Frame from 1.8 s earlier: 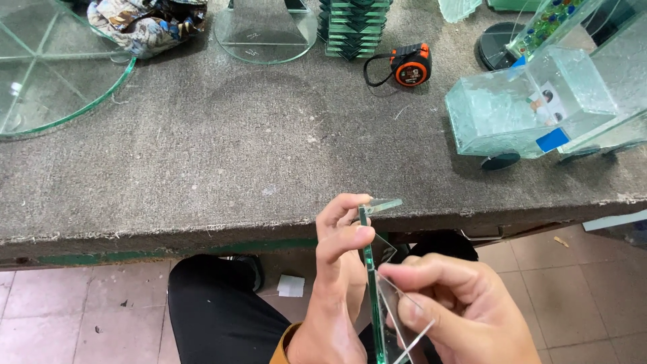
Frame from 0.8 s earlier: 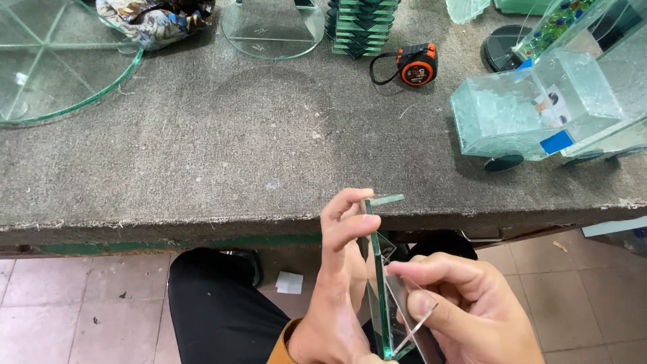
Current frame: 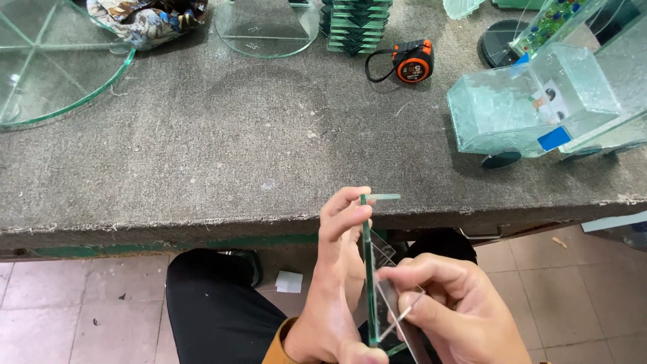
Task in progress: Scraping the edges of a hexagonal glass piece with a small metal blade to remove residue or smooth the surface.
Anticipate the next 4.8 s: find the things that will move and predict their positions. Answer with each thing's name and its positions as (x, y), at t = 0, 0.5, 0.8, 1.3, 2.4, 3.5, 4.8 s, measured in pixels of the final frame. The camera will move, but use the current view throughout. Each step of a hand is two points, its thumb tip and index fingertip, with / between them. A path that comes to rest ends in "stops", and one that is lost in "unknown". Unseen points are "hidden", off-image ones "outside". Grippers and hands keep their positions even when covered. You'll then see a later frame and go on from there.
clear polygonal glass piece: (373, 273) (350, 296) (350, 286) (323, 252) (294, 216) (295, 209) (296, 206)
small metal blade: (395, 310) (510, 239) (451, 305) (433, 221) (319, 172) (321, 170) (293, 163)
left hand: (377, 357)/(371, 212) (270, 240)/(354, 202) (268, 235)/(350, 217) (302, 276)/(322, 211) (270, 205)/(268, 160) (279, 207)/(279, 164) (281, 210)/(281, 163)
right hand: (406, 300)/(394, 274) (512, 245)/(503, 196) (456, 294)/(444, 296) (436, 220)/(423, 204) (334, 174)/(320, 168) (341, 176)/(331, 170) (311, 163)/(306, 160)

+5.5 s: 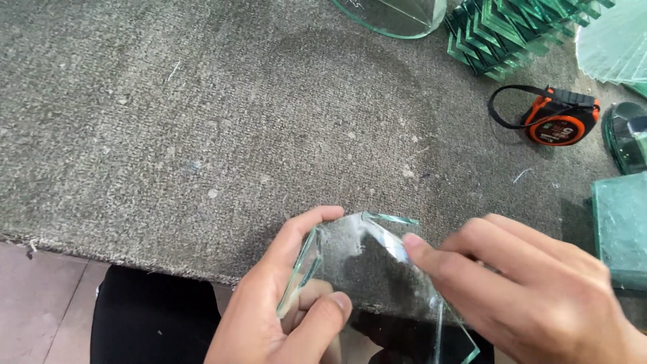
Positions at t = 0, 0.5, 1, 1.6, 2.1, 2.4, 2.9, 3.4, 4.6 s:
small metal blade: (392, 243) (379, 235) (389, 243) (393, 245) (410, 256) (418, 246) hidden hidden hidden
right hand: (421, 254)/(416, 256) (416, 266)/(401, 244) (423, 259)/(409, 252) (429, 277)/(414, 258) (446, 287)/(426, 260) (453, 256)/(425, 238) (460, 237)/(404, 230) (442, 244)/(386, 230) (465, 263)/(418, 251)

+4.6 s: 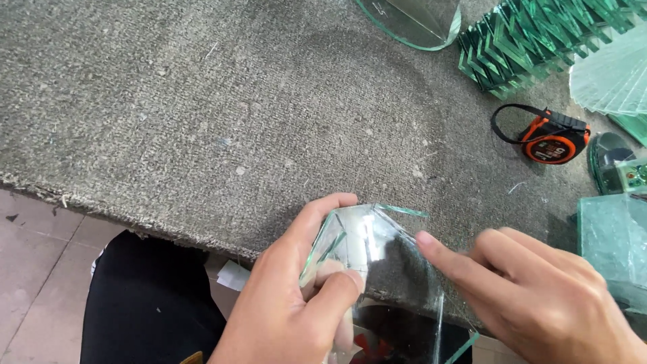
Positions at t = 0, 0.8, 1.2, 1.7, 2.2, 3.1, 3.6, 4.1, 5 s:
small metal blade: hidden hidden hidden hidden (414, 240) (435, 262) (434, 260) (432, 259) (428, 254)
right hand: (466, 257)/(426, 242) (468, 269)/(435, 251) (472, 269)/(441, 255) (465, 261)/(435, 248) (446, 259)/(426, 247) (458, 259)/(439, 251) (453, 262)/(437, 253) (455, 265)/(438, 255) (462, 265)/(440, 255)

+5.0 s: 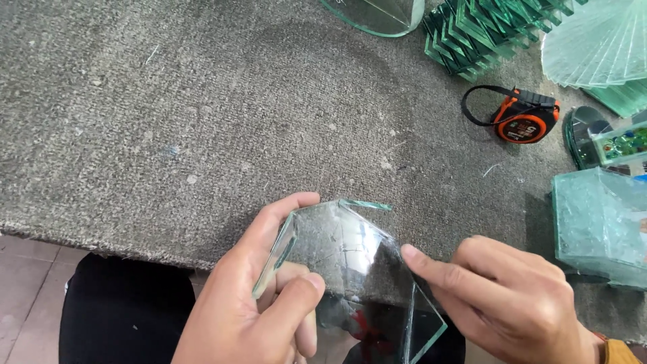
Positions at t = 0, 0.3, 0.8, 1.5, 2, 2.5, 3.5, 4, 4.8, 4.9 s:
small metal blade: (398, 250) (392, 242) (392, 241) (391, 240) (392, 240) (390, 242) (393, 247) (374, 230) (356, 221) (360, 221)
right hand: (433, 259)/(409, 250) (425, 254)/(404, 245) (425, 260)/(402, 246) (429, 252)/(403, 241) (425, 253)/(402, 242) (425, 255)/(404, 242) (431, 265)/(410, 249) (409, 246)/(385, 232) (386, 246)/(367, 235) (387, 238)/(368, 230)

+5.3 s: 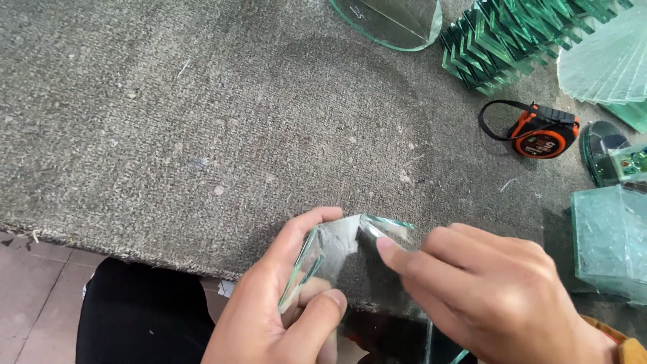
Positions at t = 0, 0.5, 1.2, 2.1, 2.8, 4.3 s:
clear polygonal glass piece: (361, 301) (362, 302) (376, 289) (439, 253) (407, 231) (407, 231)
small metal blade: (375, 235) (382, 236) (502, 238) (549, 343) outside outside
left hand: (329, 300)/(353, 215) (330, 302)/(353, 213) (356, 278)/(350, 198) (475, 274)/(434, 242) (441, 226)/(432, 177) (430, 213)/(423, 170)
right hand: (398, 264)/(389, 257) (404, 256)/(394, 249) (513, 257)/(517, 250) (561, 350)/(564, 354) outside outside

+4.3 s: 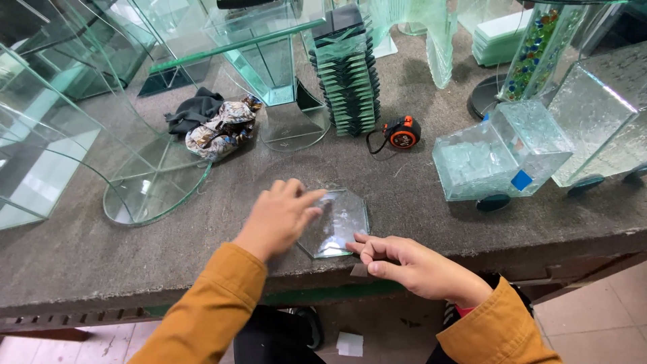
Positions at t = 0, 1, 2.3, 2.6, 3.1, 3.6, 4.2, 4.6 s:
clear polygonal glass piece: (331, 222) (331, 222) (331, 222) (331, 224) (332, 236) (331, 285) (359, 345) (361, 354)
small metal blade: (360, 270) (358, 273) (356, 273) (357, 274) (355, 302) hidden hidden hidden
left hand: (317, 209)/(320, 192) (347, 213)/(348, 189) (336, 185)/(329, 191) (317, 178)/(324, 187) (278, 267)/(283, 279) (284, 295)/(321, 277) (296, 331)/(351, 282) (292, 327)/(361, 283)
right hand: (363, 267)/(381, 274) (362, 268)/(375, 274) (361, 269)/(375, 276) (361, 269)/(376, 276) (361, 293)/(367, 297) (345, 358)/outside outside outside

